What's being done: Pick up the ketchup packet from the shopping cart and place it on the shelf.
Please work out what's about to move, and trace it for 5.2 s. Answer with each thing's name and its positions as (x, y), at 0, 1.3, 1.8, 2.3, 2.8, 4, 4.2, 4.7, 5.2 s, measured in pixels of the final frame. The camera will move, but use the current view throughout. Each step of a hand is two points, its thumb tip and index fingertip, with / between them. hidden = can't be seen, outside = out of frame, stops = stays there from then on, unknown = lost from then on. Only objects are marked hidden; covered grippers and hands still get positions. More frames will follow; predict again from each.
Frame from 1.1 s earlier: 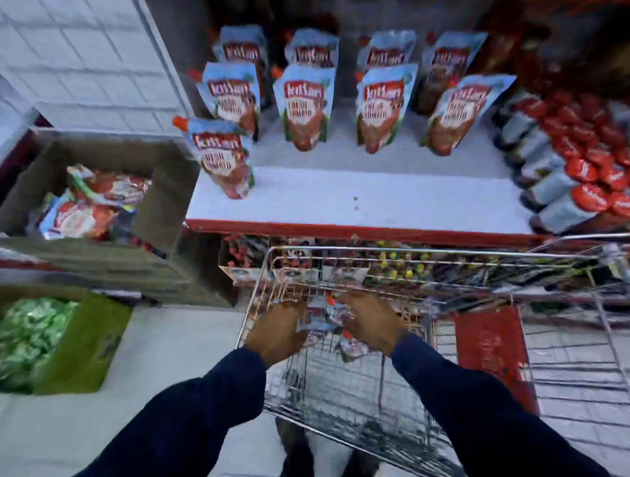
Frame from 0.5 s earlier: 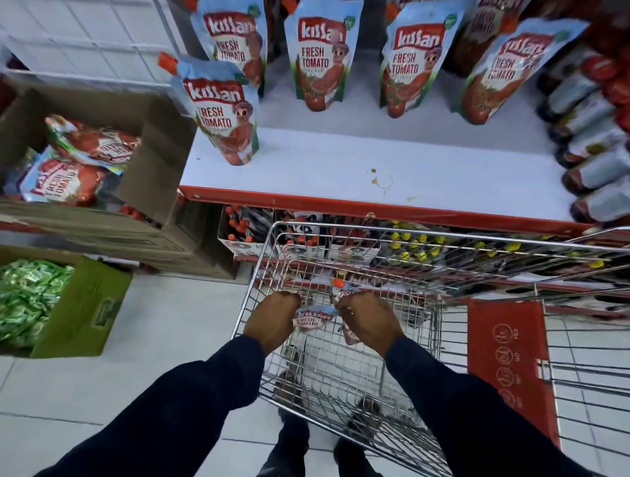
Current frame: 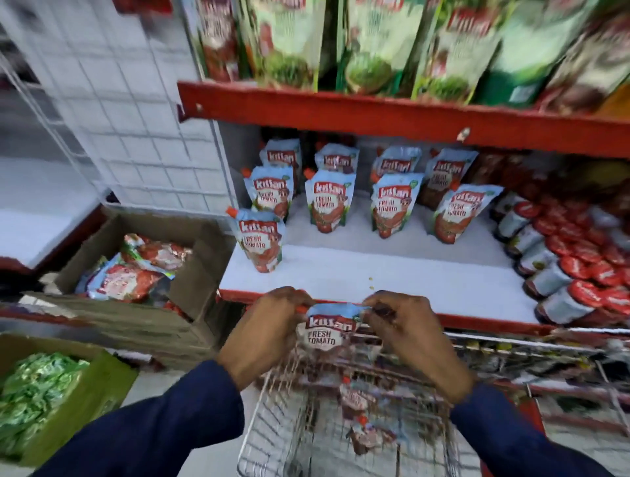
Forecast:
Kissan ketchup pouch: (328, 331) (325, 246) stops
Kissan ketchup pouch: (354, 398) (354, 398) (354, 398) (354, 398) (369, 390) (411, 253) (406, 256) stops
left hand: (298, 323)/(318, 306) (310, 224)/(317, 215) (334, 331)/(346, 286) (337, 390)/(351, 369) (333, 380)/(351, 374) (381, 232)/(396, 225) (380, 234)/(392, 228) (390, 259)/(391, 228) (361, 433)/(366, 397)
right hand: (364, 314)/(359, 312) (354, 224)/(354, 219) (377, 332)/(380, 288) (386, 402)/(382, 387) (394, 379)/(389, 380) (449, 224)/(445, 228) (443, 229)/(438, 228) (442, 254)/(454, 225) (412, 436)/(411, 402)

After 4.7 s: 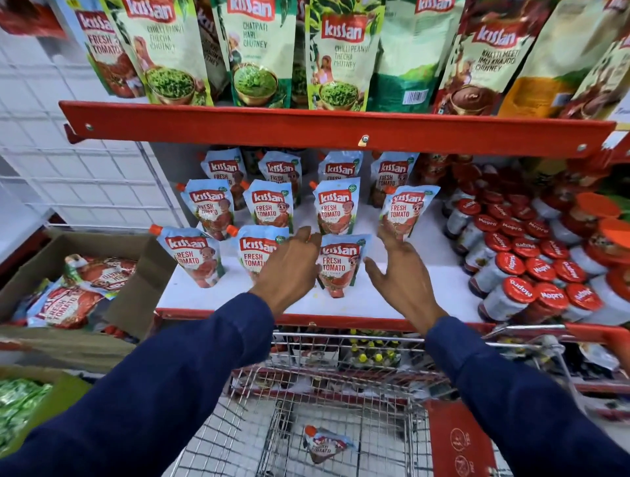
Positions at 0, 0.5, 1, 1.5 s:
Kissan ketchup pouch: (326, 445) (326, 445) (327, 448) (361, 399)
left hand: (315, 268)/(315, 237) (303, 447)/(311, 409) (299, 437)/(311, 436) (317, 388)/(345, 367)
right hand: (367, 261)/(381, 229) (355, 447)/(358, 411) (357, 444)/(351, 444) (396, 385)/(392, 381)

